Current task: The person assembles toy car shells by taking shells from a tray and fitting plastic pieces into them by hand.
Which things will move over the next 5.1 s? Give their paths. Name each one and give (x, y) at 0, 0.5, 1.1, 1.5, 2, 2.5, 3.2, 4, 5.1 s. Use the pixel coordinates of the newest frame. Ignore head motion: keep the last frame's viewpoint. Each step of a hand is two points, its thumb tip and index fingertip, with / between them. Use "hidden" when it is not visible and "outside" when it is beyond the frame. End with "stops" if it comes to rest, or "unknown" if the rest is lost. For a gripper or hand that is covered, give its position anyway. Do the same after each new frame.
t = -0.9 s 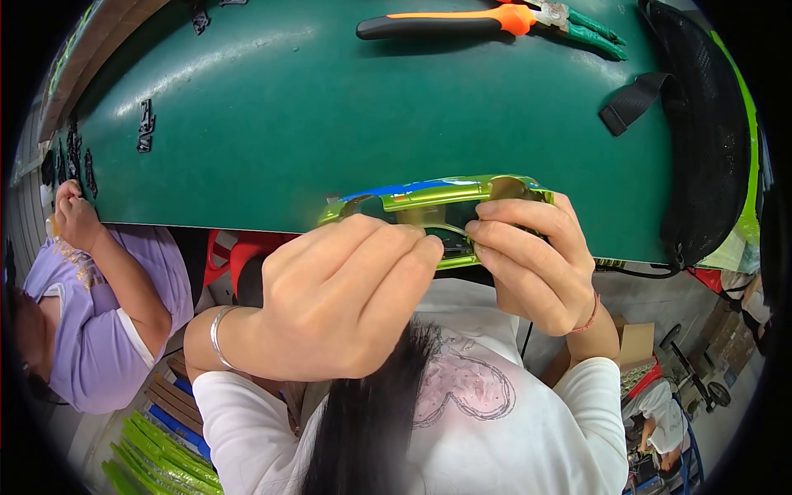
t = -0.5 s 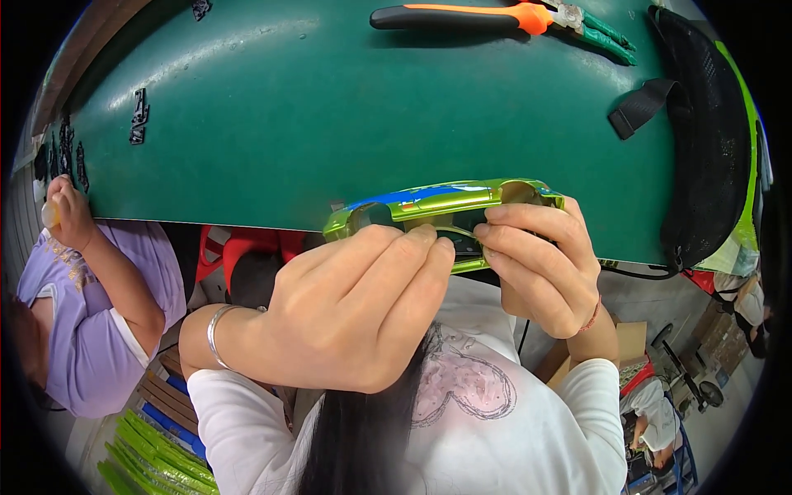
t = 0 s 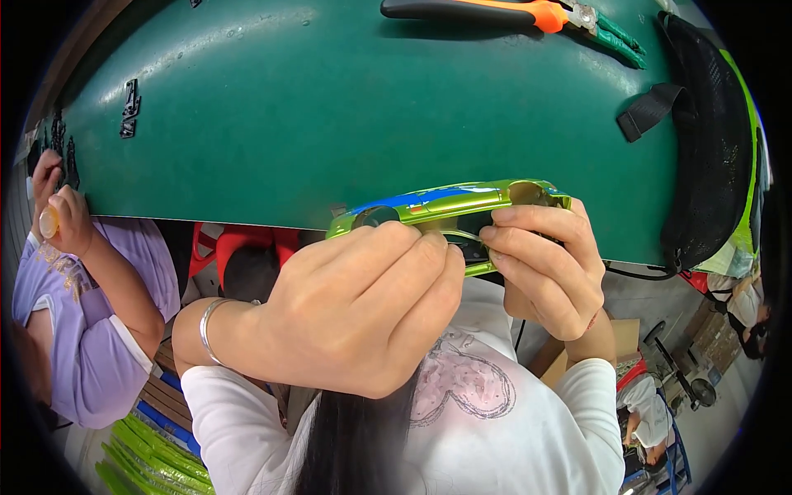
green toy car shell: (448, 224) (445, 227) (446, 227) (446, 226) (449, 208) (464, 188) (464, 170) (473, 151) (471, 251)
small black plastic window piece: (468, 249) (463, 253) (464, 256) (464, 255) (471, 240) (471, 219) (464, 204) hidden hidden
left hand: (417, 294)/(446, 252) (411, 294)/(437, 253) (412, 297)/(440, 252) (410, 295)/(442, 255) (415, 275)/(436, 234) (442, 235)/(446, 216) (425, 210)/(437, 193) (453, 189)/(464, 183) (388, 285)/(440, 214)
right hand: (493, 271)/(503, 252) (490, 286)/(493, 262) (488, 287)/(494, 257) (489, 286)/(494, 255) (492, 264)/(498, 236) (489, 242)/(494, 226) (491, 216)/(491, 193) (494, 192)/(492, 180) (505, 269)/(510, 258)

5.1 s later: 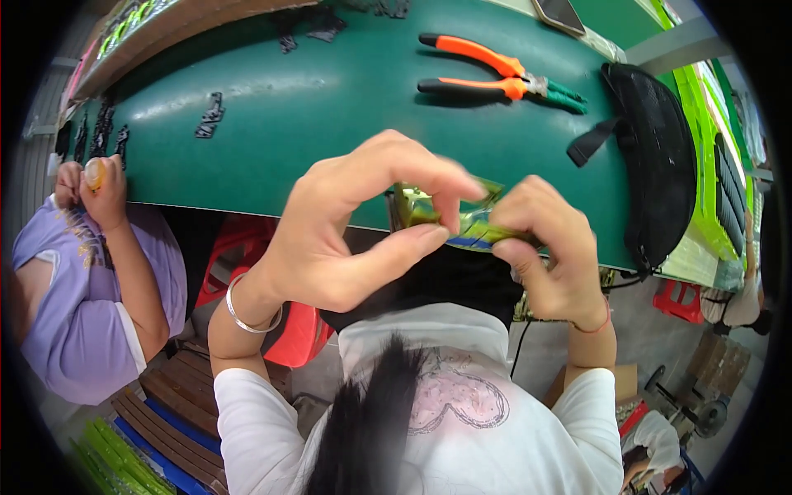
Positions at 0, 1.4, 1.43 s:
green toy car shell: (468, 215) (453, 203) (454, 202)
left hand: (424, 215)/(451, 175) (292, 48)/(301, 37) (290, 45)/(297, 35)
right hand: (491, 245)/(494, 235) (489, 183)/(484, 158) (489, 183)/(484, 158)

